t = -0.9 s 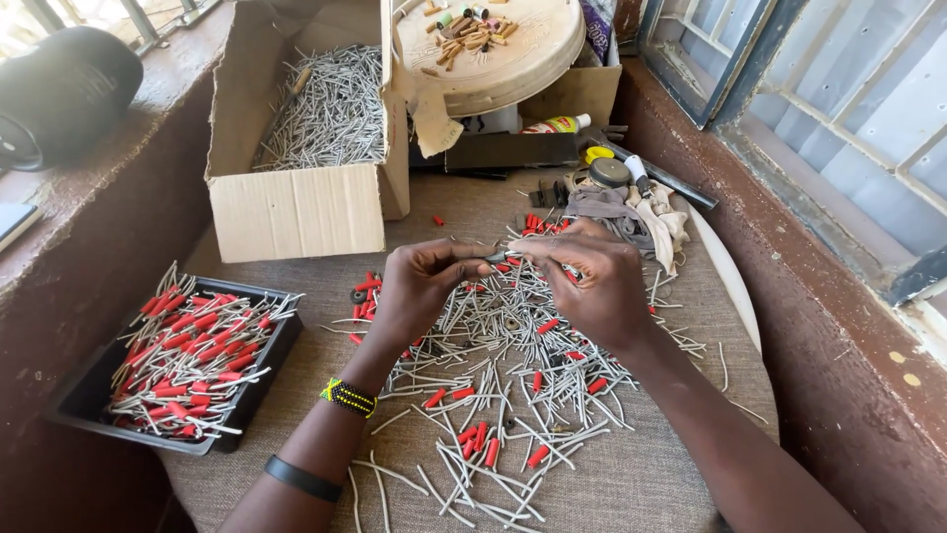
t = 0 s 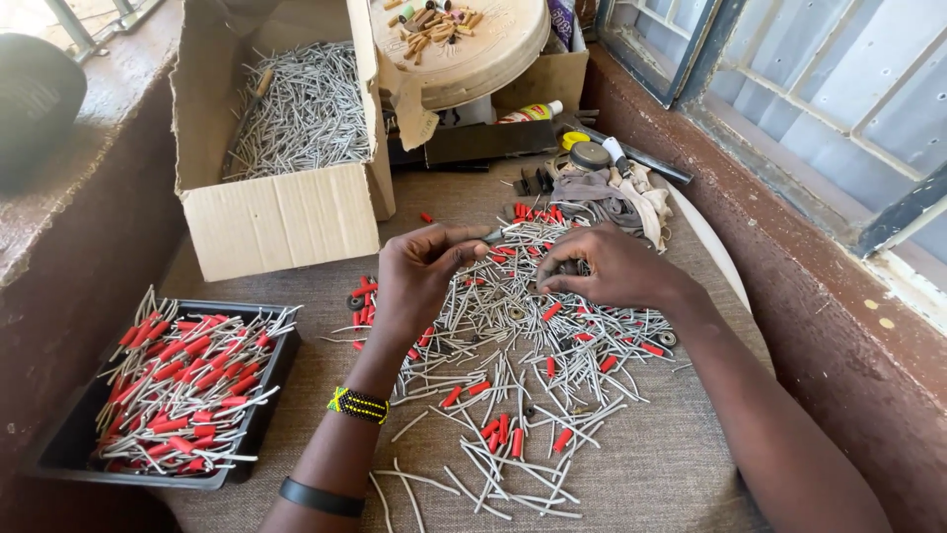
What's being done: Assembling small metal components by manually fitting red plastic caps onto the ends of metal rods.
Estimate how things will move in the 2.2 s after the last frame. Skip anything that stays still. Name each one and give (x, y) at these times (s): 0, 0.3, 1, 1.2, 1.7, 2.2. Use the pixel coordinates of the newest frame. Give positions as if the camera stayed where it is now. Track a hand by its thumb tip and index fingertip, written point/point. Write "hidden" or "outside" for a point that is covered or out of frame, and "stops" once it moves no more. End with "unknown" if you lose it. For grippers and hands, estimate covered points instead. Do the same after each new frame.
thin grey metal rod: hidden (526, 228) (517, 234) (525, 237) (498, 236) (495, 236)
left hand: (488, 242)/(486, 225) (490, 246)/(489, 230) (491, 248)/(489, 231) (502, 253)/(502, 238) (478, 251)/(480, 238) (474, 248)/(478, 236)
right hand: (543, 285)/(541, 283) (551, 230)/(548, 219) (537, 238)/(535, 230) (534, 239)/(535, 229) (558, 282)/(560, 271) (575, 304)/(562, 293)

